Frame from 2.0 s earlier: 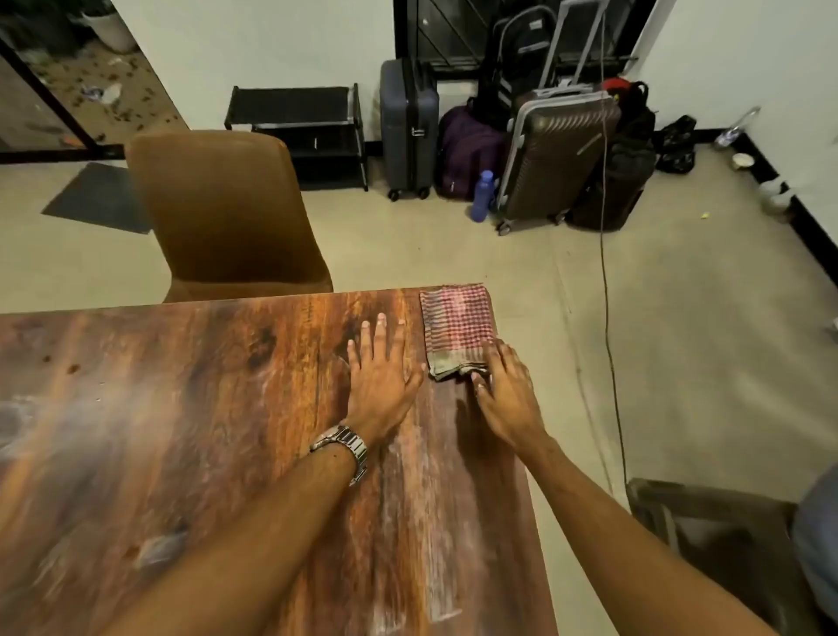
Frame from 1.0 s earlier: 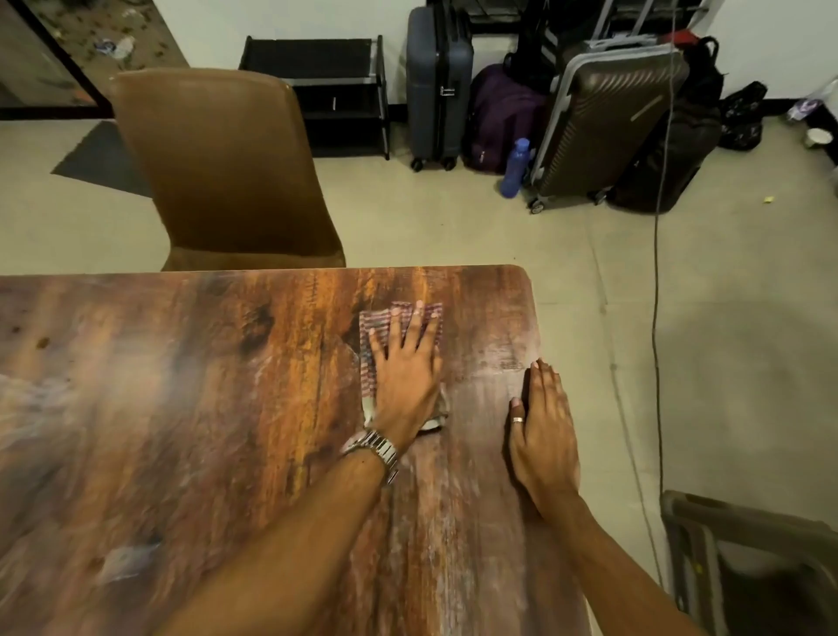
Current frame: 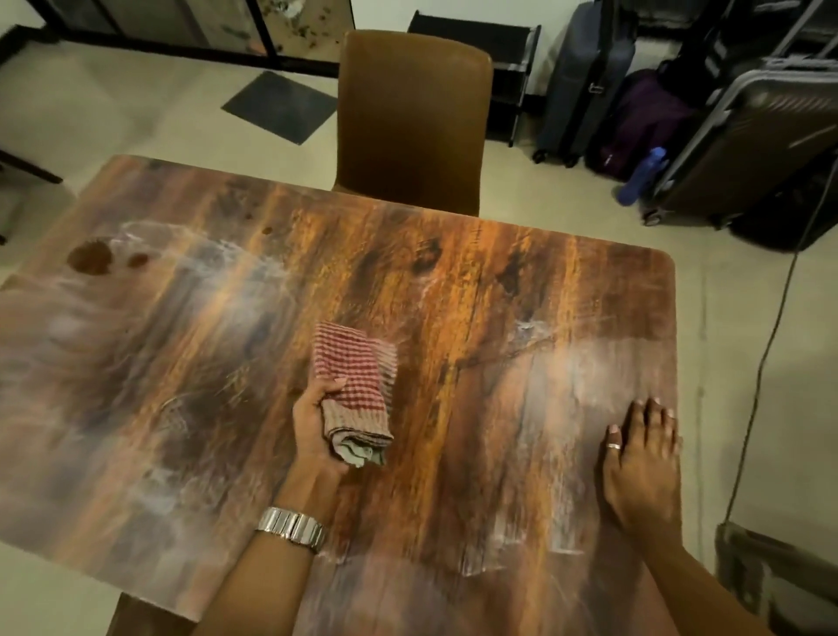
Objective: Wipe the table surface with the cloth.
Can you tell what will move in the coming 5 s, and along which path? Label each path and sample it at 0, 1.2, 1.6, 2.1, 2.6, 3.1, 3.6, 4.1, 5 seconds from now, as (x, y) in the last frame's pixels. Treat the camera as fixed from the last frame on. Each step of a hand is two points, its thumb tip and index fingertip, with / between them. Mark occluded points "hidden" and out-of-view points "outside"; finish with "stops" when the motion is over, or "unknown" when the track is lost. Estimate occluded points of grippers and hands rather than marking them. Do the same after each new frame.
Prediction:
red and white checkered cloth: (355, 392) (385, 306) (360, 300) (612, 319) (520, 247) (357, 241) (559, 259) (644, 342) (273, 406)
left hand: (343, 379)/(352, 362) (416, 300)/(405, 280) (389, 288)/(377, 266) (649, 327)/(642, 297) (553, 245)/(544, 221) (385, 230)/(372, 212) (595, 260)/(588, 232) (687, 361)/(686, 330) (306, 391)/(297, 364)
right hand: (621, 430)/(649, 408) (622, 430)/(641, 404) (619, 432)/(641, 405) (619, 429)/(638, 401) (620, 432)/(636, 404) (590, 347)/(598, 323) (636, 335)/(651, 311) (686, 400)/(704, 366) (514, 464)/(533, 416)

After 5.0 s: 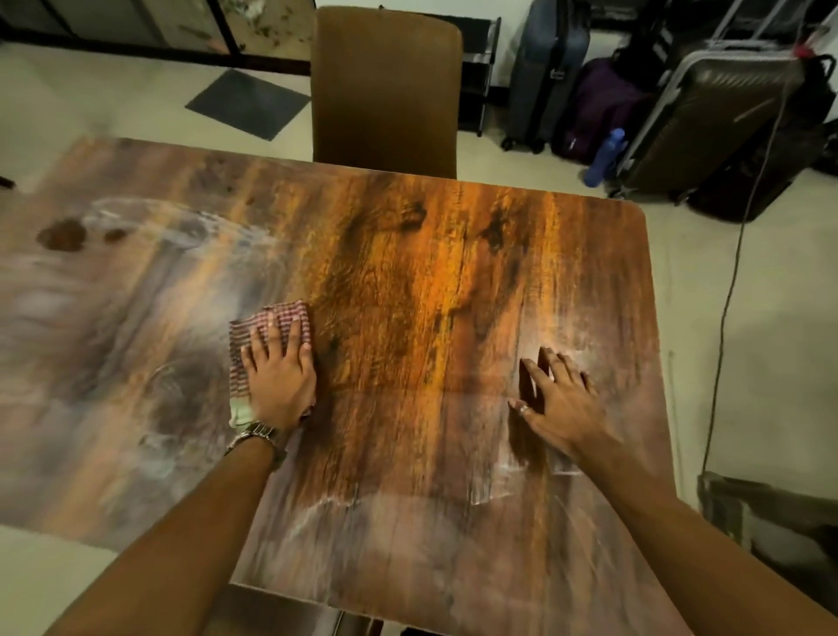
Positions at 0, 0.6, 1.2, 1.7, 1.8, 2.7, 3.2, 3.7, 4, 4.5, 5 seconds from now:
red and white checkered cloth: (271, 363) (484, 395) (609, 396) (616, 462) (596, 469) (256, 484) (512, 521) (633, 587) (515, 592) (230, 525) (470, 532)
left hand: (303, 348)/(292, 326) (527, 391)/(511, 360) (658, 402)/(647, 361) (672, 500)/(653, 438) (658, 503)/(643, 443) (296, 466)/(283, 430) (559, 523)/(542, 474) (697, 628)/(683, 568) (562, 621)/(557, 561) (267, 514)/(259, 471) (519, 539)/(506, 485)
right hand: (513, 397)/(527, 355) (586, 488)/(604, 424) (694, 459)/(705, 404) (666, 459)/(671, 413) (663, 470)/(662, 420) (518, 452)/(528, 408) (617, 447)/(614, 413) (626, 474)/(618, 439) (597, 471)/(594, 437) (543, 469)/(558, 428) (608, 415)/(610, 392)

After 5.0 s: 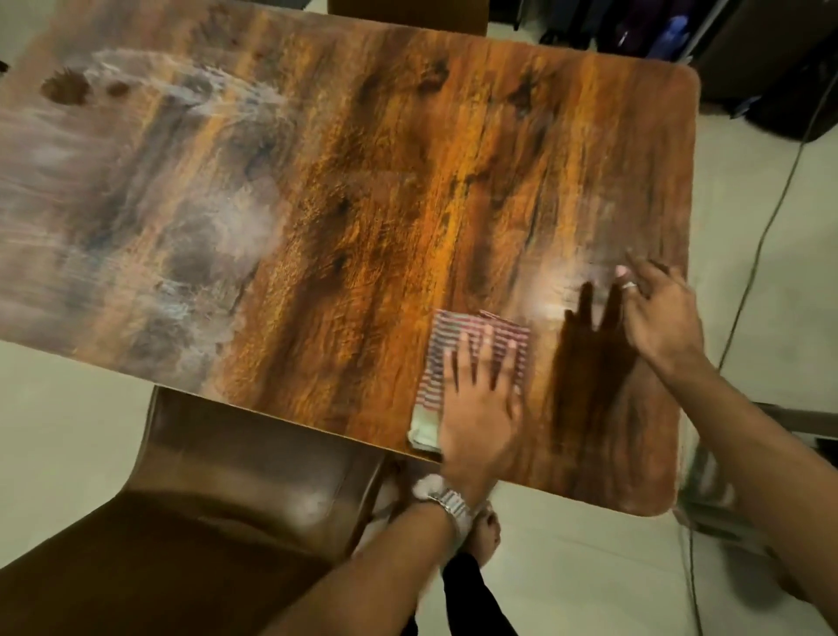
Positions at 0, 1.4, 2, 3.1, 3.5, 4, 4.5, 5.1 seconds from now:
red and white checkered cloth: (469, 380) (206, 354) (299, 359) outside outside outside outside outside
left hand: (517, 387)/(508, 341) (252, 345)/(232, 311) (302, 371)/(298, 322) outside outside outside outside outside
right hand: (623, 271)/(627, 255) (421, 323)/(439, 281) (404, 336)/(423, 282) outside outside outside outside (10, 236)/(49, 191)

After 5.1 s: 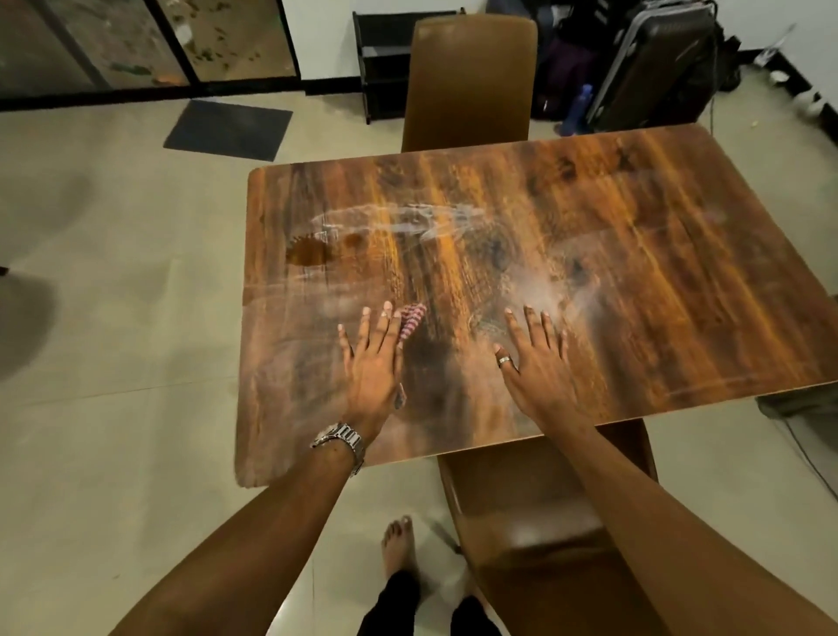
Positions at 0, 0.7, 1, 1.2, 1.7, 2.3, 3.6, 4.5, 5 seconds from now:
red and white checkered cloth: (402, 346) (521, 359) (575, 384) (557, 393) (343, 430) (391, 394) (247, 422) (546, 329) (458, 301)
left hand: (395, 345)/(393, 313) (558, 357)/(544, 333) (616, 389)/(603, 359) (595, 404)/(586, 373) (364, 422)/(345, 399) (418, 379)/(398, 358) (266, 406)/(241, 390) (574, 330)/(563, 309) (482, 296)/(470, 279)
right hand: (500, 348)/(512, 309) (594, 363)/(597, 335) (626, 375)/(625, 353) (600, 377)/(595, 354) (548, 366)/(545, 341) (561, 368)/(559, 345) (559, 371)/(556, 349) (595, 360)/(592, 336) (531, 334)/(531, 314)

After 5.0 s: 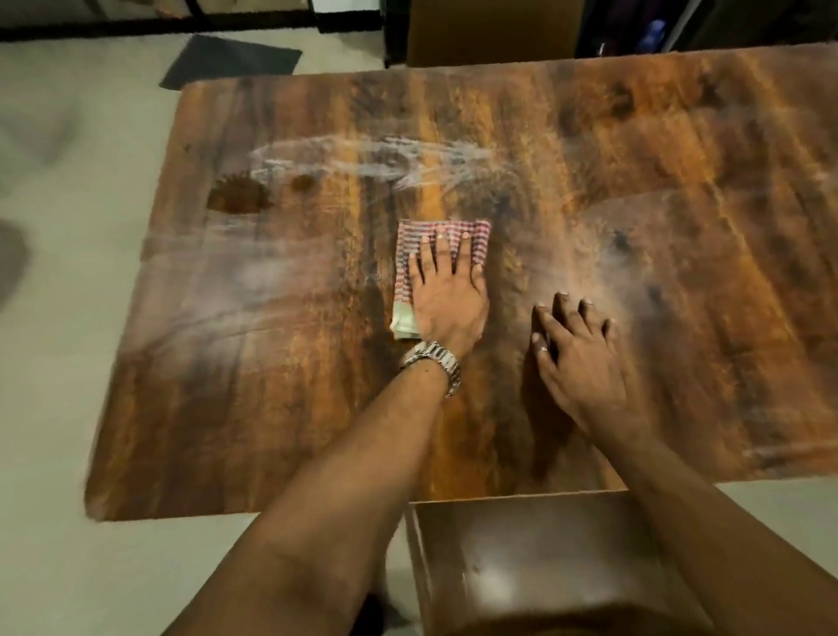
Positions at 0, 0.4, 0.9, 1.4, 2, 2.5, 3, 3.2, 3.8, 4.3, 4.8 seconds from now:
red and white checkered cloth: (440, 279) (181, 317) (149, 339) (341, 270) (579, 245) (279, 226) (160, 316) (165, 281) (339, 207) (560, 190) (452, 144)
left hand: (473, 273)/(461, 249) (210, 295)/(194, 270) (177, 320)/(161, 292) (378, 260)/(365, 231) (614, 246)/(604, 218) (307, 214)/(296, 191) (191, 295)/(177, 274) (192, 257)/(174, 236) (373, 198)/(362, 173) (597, 187)/(590, 163) (479, 137)/(473, 116)
right hand: (540, 337)/(543, 307) (356, 326)/(363, 292) (417, 339)/(423, 305) (497, 334)/(507, 301) (620, 336)/(629, 306) (367, 275)/(373, 248) (289, 277)/(297, 249) (300, 265)/(310, 235) (436, 243)/(449, 218) (594, 243)/(602, 217) (504, 198)/(513, 182)

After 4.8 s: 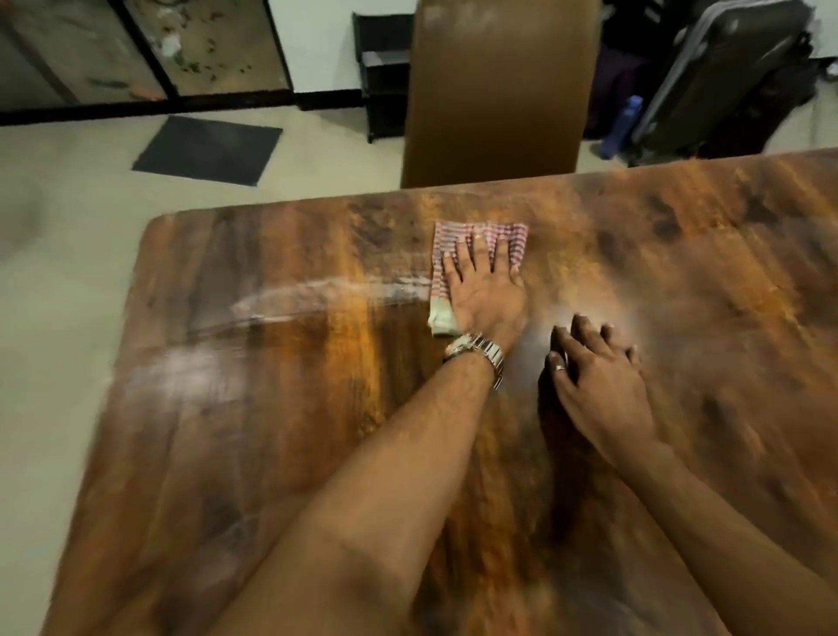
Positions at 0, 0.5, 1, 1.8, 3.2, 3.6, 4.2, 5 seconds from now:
red and white checkered cloth: (477, 278) (149, 324) (300, 275) (348, 284) (556, 207) (685, 210) (604, 195) (436, 292)
left hand: (511, 274)/(498, 245) (178, 302)/(152, 280) (339, 257)/(319, 230) (384, 271)/(371, 243) (596, 207)/(584, 182) (726, 222)/(722, 196) (646, 196)/(637, 170) (479, 288)/(470, 256)
right hand: (555, 357)/(559, 329) (434, 345)/(446, 314) (476, 324)/(486, 293) (490, 323)/(495, 292) (604, 293)/(611, 267) (673, 293)/(676, 277) (670, 287)/(682, 263) (554, 417)/(570, 370)

